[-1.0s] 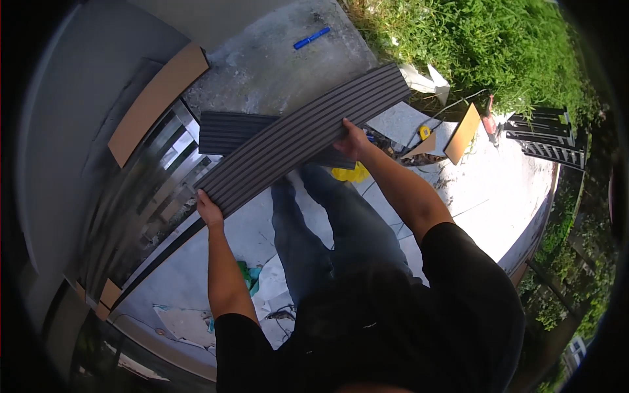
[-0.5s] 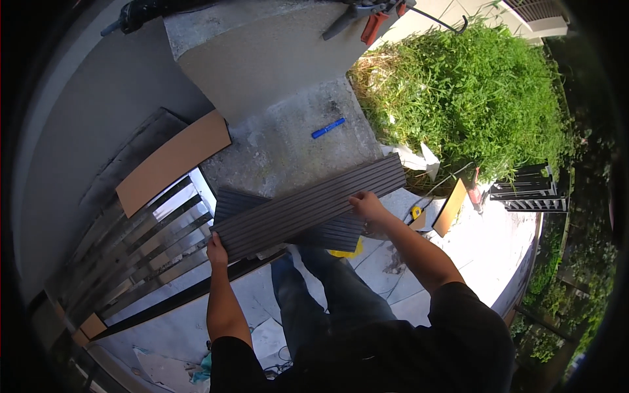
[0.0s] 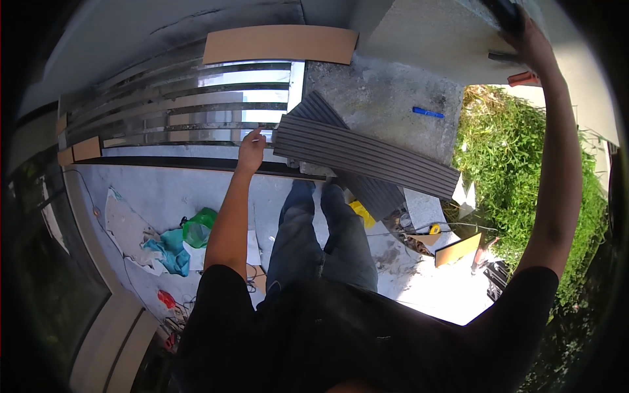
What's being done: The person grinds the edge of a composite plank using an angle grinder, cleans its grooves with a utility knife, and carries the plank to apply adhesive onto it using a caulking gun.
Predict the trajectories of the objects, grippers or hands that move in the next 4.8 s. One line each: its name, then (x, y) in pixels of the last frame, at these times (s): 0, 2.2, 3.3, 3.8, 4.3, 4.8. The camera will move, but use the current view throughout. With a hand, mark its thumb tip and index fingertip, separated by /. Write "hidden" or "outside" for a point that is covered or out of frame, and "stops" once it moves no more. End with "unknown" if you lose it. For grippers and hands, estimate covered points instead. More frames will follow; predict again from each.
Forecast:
black caulking gun: (504, 14) (373, 310) (366, 212) (366, 197) (363, 195) (356, 208)
right hand: (500, 33)/(519, 12) (362, 342)/(373, 337) (365, 289)/(375, 267) (363, 265)/(365, 245) (361, 262)/(361, 247) (356, 272)/(361, 260)

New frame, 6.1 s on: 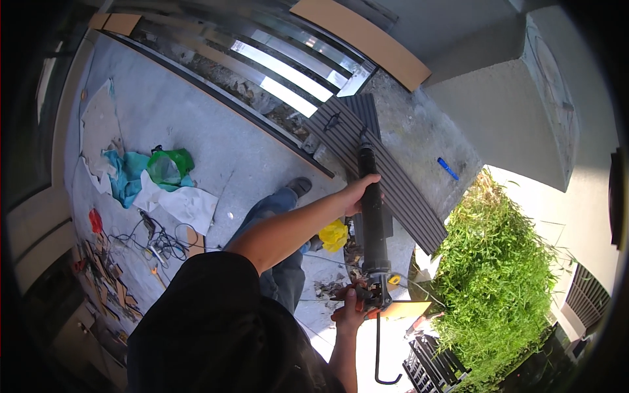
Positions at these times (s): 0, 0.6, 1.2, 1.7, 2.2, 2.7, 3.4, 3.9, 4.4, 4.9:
black caulking gun: (374, 232) (365, 260) (385, 271) (396, 279) (388, 292) (413, 289) (422, 296) (418, 309) (415, 312) (400, 311)
left hand: (379, 175)/(380, 188) (371, 209)/(372, 220) (396, 224)/(395, 235) (406, 236)/(400, 245) (401, 248)/(396, 258) (428, 245)/(420, 254) (437, 258)/(429, 265) (431, 274)/(421, 281) (430, 281)/(420, 287) (420, 279)/(412, 288)
right hand: (349, 290)/(354, 280) (344, 320)/(350, 311) (358, 320)/(360, 315) (373, 334)/(373, 319) (365, 334)/(357, 342) (391, 327)/(385, 321) (401, 334)/(395, 327) (405, 347)/(392, 340) (397, 344)/(385, 350) (369, 343)/(365, 345)

